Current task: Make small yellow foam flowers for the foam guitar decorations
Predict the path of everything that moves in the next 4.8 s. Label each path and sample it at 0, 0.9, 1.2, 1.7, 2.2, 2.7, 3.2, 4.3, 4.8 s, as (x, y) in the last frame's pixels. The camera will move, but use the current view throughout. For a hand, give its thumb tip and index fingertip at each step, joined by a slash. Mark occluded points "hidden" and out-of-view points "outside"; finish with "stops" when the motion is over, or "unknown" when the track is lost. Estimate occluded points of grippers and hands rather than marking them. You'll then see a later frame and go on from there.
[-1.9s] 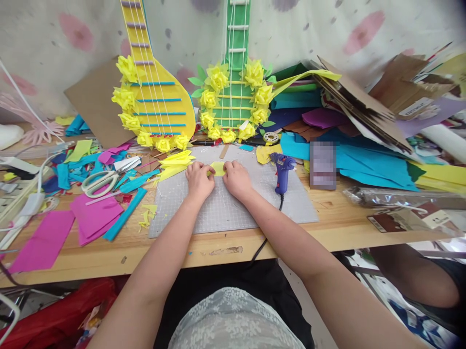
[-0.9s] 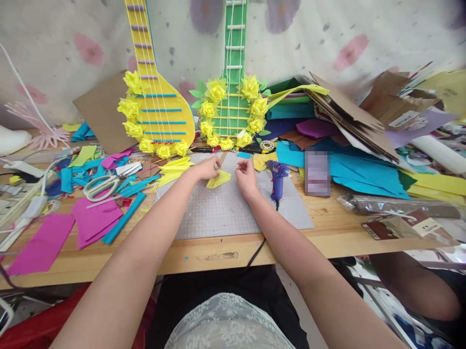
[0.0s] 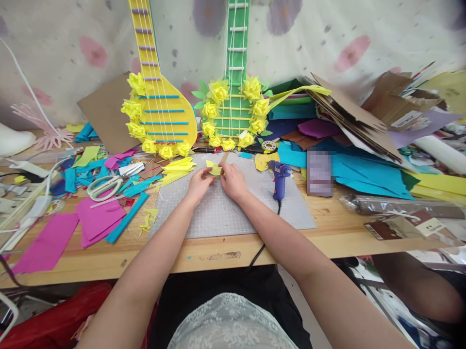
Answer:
small folded yellow foam piece: (214, 169) (217, 176) (217, 176) (216, 176) (217, 177) (218, 177) (219, 176) (218, 179) (215, 179)
left hand: (214, 178)/(213, 169) (209, 180)/(210, 176) (210, 178)/(209, 173) (210, 179)/(207, 170) (211, 178)/(214, 178) (208, 180)/(214, 179) (210, 173)/(210, 171) (210, 181)/(214, 182) (204, 179)/(209, 177)
right hand: (225, 175)/(218, 167) (225, 178)/(223, 171) (226, 178)/(224, 171) (225, 177)/(223, 174) (224, 176)/(223, 176) (228, 179)/(224, 175) (229, 169)/(228, 170) (224, 175)/(223, 176) (225, 178)/(223, 177)

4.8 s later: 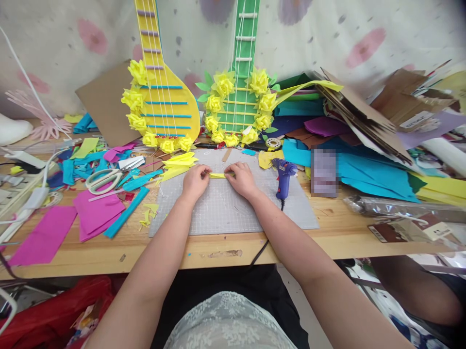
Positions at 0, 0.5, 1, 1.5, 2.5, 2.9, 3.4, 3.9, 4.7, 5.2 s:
small folded yellow foam piece: (217, 175) (215, 174) (217, 174) (218, 165) (227, 166) (226, 172) (226, 172) (231, 168) (229, 169) (225, 168)
left hand: (206, 175)/(211, 173) (197, 173)/(202, 173) (215, 176)/(213, 173) (219, 169)/(211, 169) (225, 172)/(221, 171) (227, 175)/(221, 173) (226, 175)/(218, 171) (234, 167)/(229, 171) (224, 171)/(214, 178) (223, 175)/(213, 170)
right hand: (227, 174)/(225, 173) (227, 174)/(225, 173) (227, 175)/(224, 170) (224, 166)/(231, 160) (222, 170)/(230, 159) (231, 163)/(240, 157) (230, 162)/(236, 157) (232, 163)/(239, 157) (237, 160)/(244, 157) (237, 158)/(243, 156)

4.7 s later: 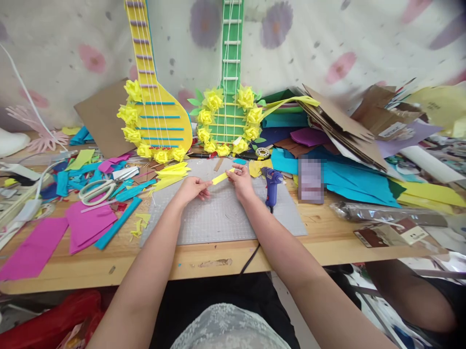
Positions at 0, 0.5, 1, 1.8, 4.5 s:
small folded yellow foam piece: (220, 178) (216, 178) (221, 175) (210, 178) (201, 181)
yellow foam guitar: (157, 115) (157, 115) (157, 115) (157, 115) (181, 82)
left hand: (215, 181)/(206, 188) (215, 184)/(205, 179) (218, 181)/(207, 178) (205, 178)/(197, 170) (164, 166)/(167, 166)
right hand: (227, 170)/(235, 167) (227, 168)/(234, 165) (213, 175)/(219, 169) (221, 177)/(220, 174) (218, 115)/(213, 110)

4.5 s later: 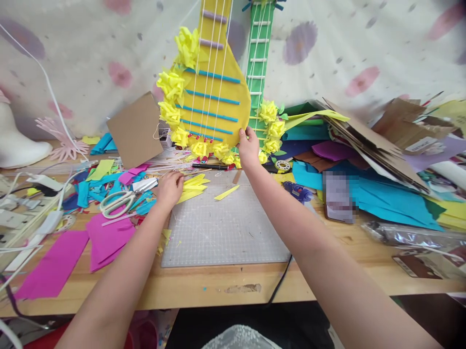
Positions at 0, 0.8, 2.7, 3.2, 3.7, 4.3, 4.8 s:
yellow foam guitar: (210, 97) (207, 116) (191, 132) (189, 132) (184, 133) stops
long wooden stick: hidden hidden hidden hidden (121, 167) (193, 179) (226, 190)
left hand: (184, 178)/(186, 177) (142, 187)/(140, 181) unknown
right hand: (242, 128)/(235, 123) (235, 143)/(231, 137) (219, 150)/(216, 149) (218, 151)/(214, 150) (213, 153)/(210, 153) (210, 173)/(212, 171) (227, 184)/(230, 189)

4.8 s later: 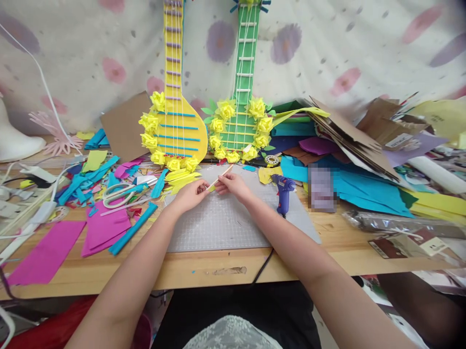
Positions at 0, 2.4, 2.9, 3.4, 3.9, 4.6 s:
green foam guitar: (242, 114) (243, 93) (237, 113) stops
long wooden stick: (216, 181) (208, 195) stops
left hand: (209, 192)/(208, 188) (219, 127)/(214, 123) (231, 150)/(230, 137) (254, 182)/(260, 168) (245, 183)/(251, 171) (240, 171)/(241, 167)

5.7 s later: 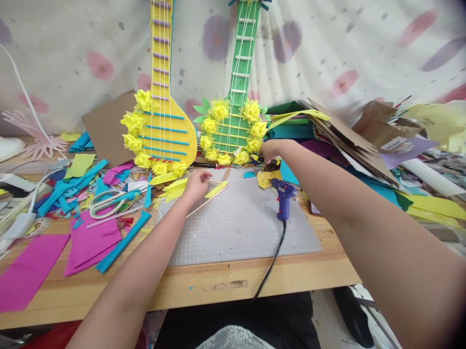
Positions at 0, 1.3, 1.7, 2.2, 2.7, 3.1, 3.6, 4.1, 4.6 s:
long wooden stick: (206, 202) (206, 202) (206, 202) (206, 202) (208, 200) (203, 199) (196, 202) hidden hidden
left hand: (206, 181)/(211, 177) (119, 186)/(119, 177) (122, 185)/(121, 174) (161, 178)/(161, 169) (207, 201)/(208, 196) (194, 198)/(202, 187) (203, 193)/(204, 193) (184, 186)/(185, 178) (180, 186)/(180, 181)
right hand: (269, 164)/(263, 161) (261, 163)/(259, 166) (254, 165)/(254, 166) (235, 157)/(238, 157) (258, 163)/(257, 162) (234, 178)/(231, 173) (213, 188)/(214, 185) (231, 176)/(227, 172) (215, 174)/(210, 173)

